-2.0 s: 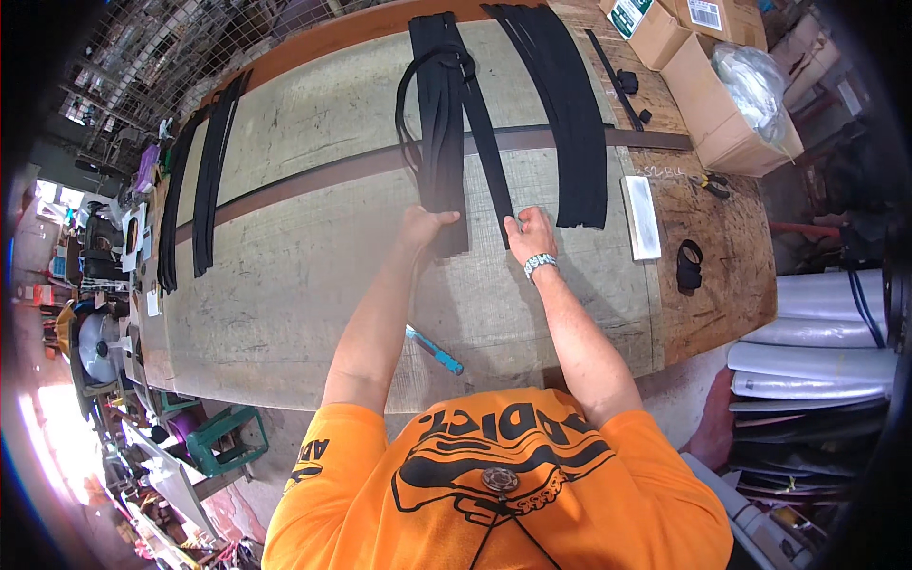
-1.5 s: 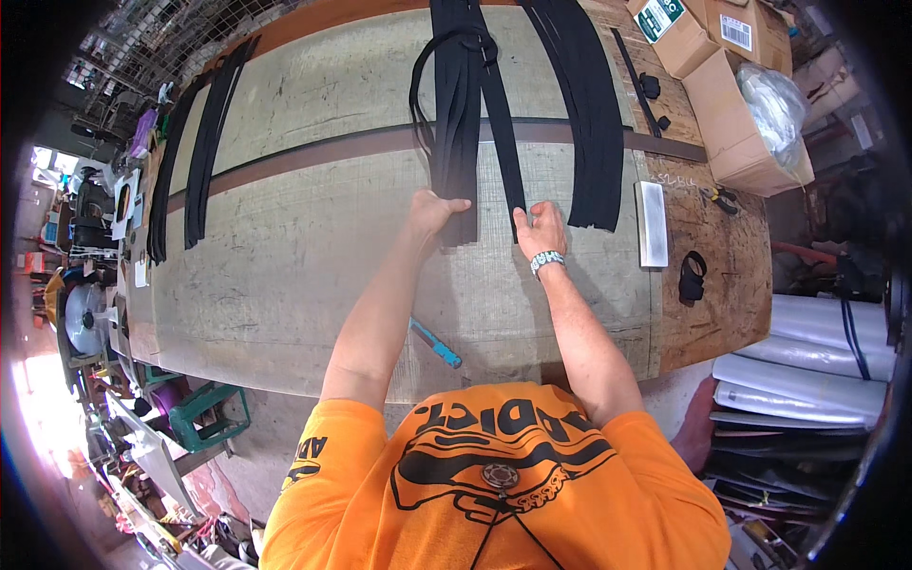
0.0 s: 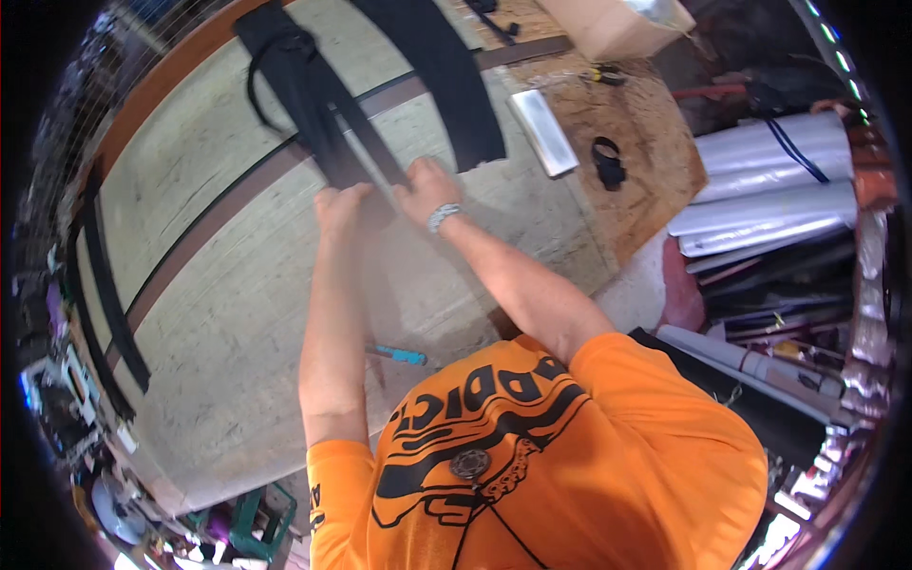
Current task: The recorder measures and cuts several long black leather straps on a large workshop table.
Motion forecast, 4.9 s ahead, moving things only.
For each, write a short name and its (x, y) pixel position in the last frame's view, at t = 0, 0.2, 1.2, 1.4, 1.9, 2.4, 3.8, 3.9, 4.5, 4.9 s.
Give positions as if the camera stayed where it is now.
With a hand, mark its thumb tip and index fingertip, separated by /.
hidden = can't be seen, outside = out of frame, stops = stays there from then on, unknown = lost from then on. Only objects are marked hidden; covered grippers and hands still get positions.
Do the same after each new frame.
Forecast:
long black leather strap: (252, 88) (252, 88) (252, 88) (252, 88) (262, 94) (259, 110) (232, 104) (229, 103) (221, 121) (267, 144)
left hand: (369, 183)/(361, 191) (378, 179)/(371, 188) (389, 181)/(364, 193) (374, 159)/(353, 190) (347, 188)/(334, 185) (318, 192)/(317, 196) (311, 194)/(340, 198) (313, 193)/(338, 198) (327, 183)/(338, 184) (247, 101)/(261, 97)
right hand: (399, 188)/(411, 174) (403, 186)/(416, 173) (396, 190)/(409, 175) (402, 188)/(415, 176) (403, 187)/(416, 175) (402, 187)/(415, 175) (368, 196)/(367, 196) (368, 193)/(365, 195) (358, 198)/(350, 212) (413, 270)/(417, 276)

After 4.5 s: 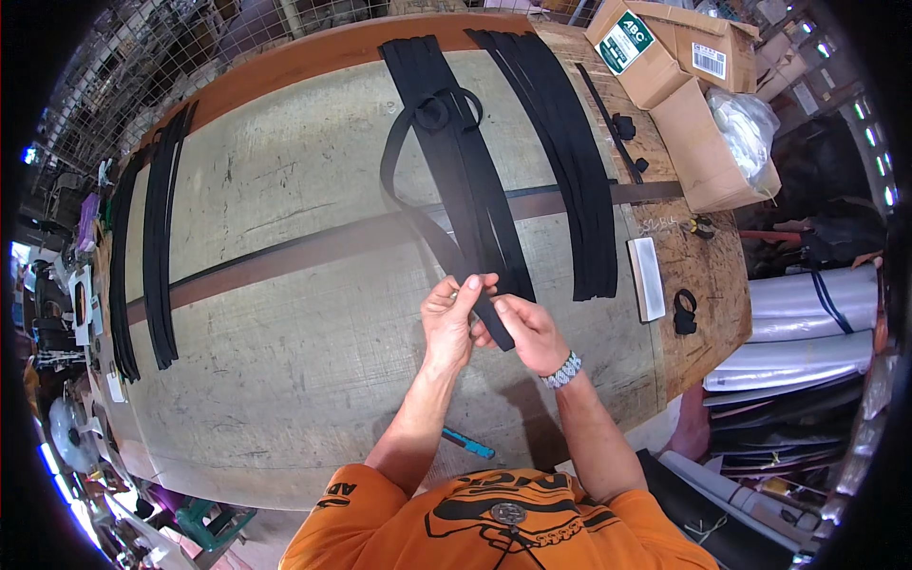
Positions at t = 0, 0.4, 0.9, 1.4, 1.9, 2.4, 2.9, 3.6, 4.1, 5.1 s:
long black leather strap: (493, 194) (493, 194) (493, 194) (493, 194) (493, 194) (493, 194) (493, 194) (494, 209) (504, 211) hidden
long black leather strap: (388, 168) (433, 219) (439, 245) (447, 187) (425, 199) (464, 195) (455, 223) (455, 223) (455, 223) hidden
left hand: (469, 277)/(478, 281) (405, 151)/(421, 155) (366, 104)/(377, 109) (388, 40)/(384, 49) (382, 39)/(376, 36) (393, 76)/(374, 62) (471, 336)/(461, 304) (466, 318)/(460, 293) (468, 315)/(459, 294) (433, 315)/(423, 298)
right hand: (497, 305)/(480, 311) (528, 385)/(525, 389) (581, 462)/(576, 469) (555, 428)/(546, 431) (491, 370)/(483, 373) (488, 349)/(477, 357) (491, 348)/(482, 348) (518, 297)/(531, 288) (530, 307)/(536, 294) (667, 327)/(671, 315)

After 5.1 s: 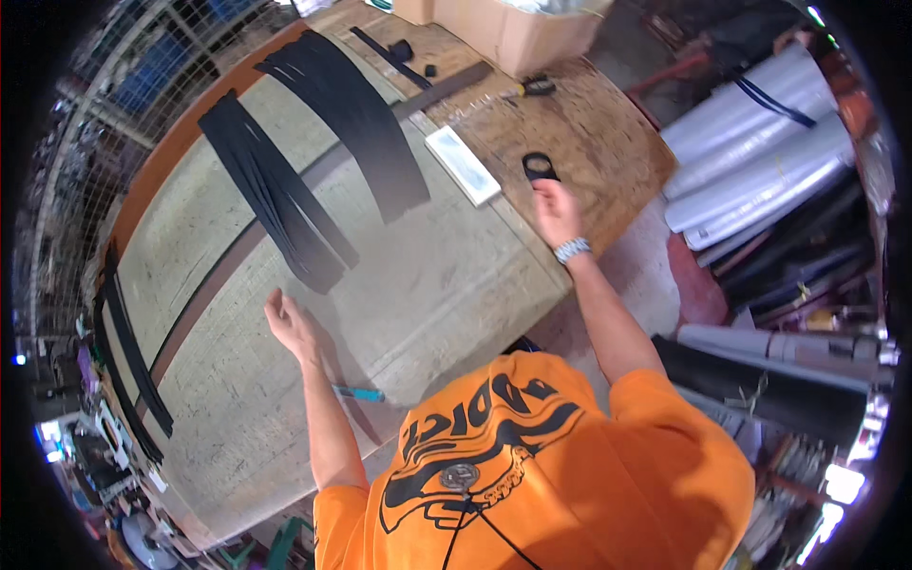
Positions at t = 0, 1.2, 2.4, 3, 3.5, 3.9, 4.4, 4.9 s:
black leather strap: (540, 170) (379, 347) (300, 512) (266, 506) (254, 492) (254, 497) (264, 497) (275, 489)
left hand: (291, 296)/(284, 287) (308, 386)/(311, 377) (293, 515)/(299, 512) (239, 536)/(240, 535) (225, 519)/(228, 523) (223, 523)/(218, 524) stops
right hand: (532, 201)/(531, 187) (512, 293)/(523, 305) (301, 502)/(308, 501) (330, 446)/(336, 447) (333, 437)/(337, 436) (329, 438)/(333, 437) (332, 455)/(336, 446) (338, 445)/(346, 427)

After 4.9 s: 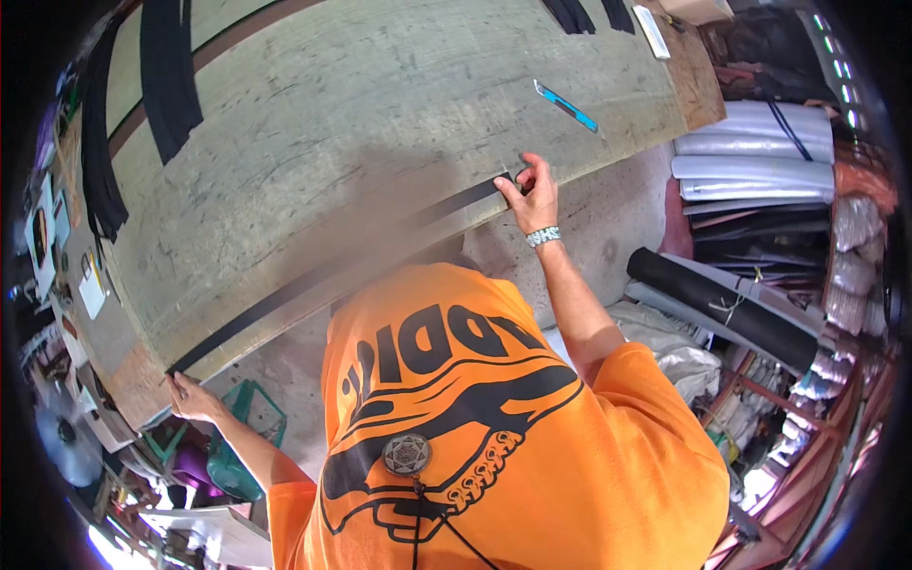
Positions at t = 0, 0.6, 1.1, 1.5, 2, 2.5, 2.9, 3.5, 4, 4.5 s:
black leather strap: (346, 259) (341, 262) (331, 270) (322, 271) (300, 279) (301, 280) (333, 260) (338, 256) (361, 254) (399, 222)
left hand: (176, 371)/(167, 375) (174, 374)/(166, 377) (180, 376)/(171, 384) (187, 367)/(175, 375) (190, 360)/(176, 371) (186, 370)/(184, 383) (180, 363)/(168, 374) (245, 265)/(225, 264) (490, 189)/(491, 179) (519, 163)/(519, 155)
right hand: (495, 184)/(521, 160) (499, 190)/(508, 182) (486, 204)/(506, 180) (502, 190)/(518, 173) (506, 182)/(525, 163) (488, 184)/(504, 176) (515, 205)/(514, 178) (515, 203)/(514, 177) (539, 172)/(532, 151) (592, 144)/(596, 141)

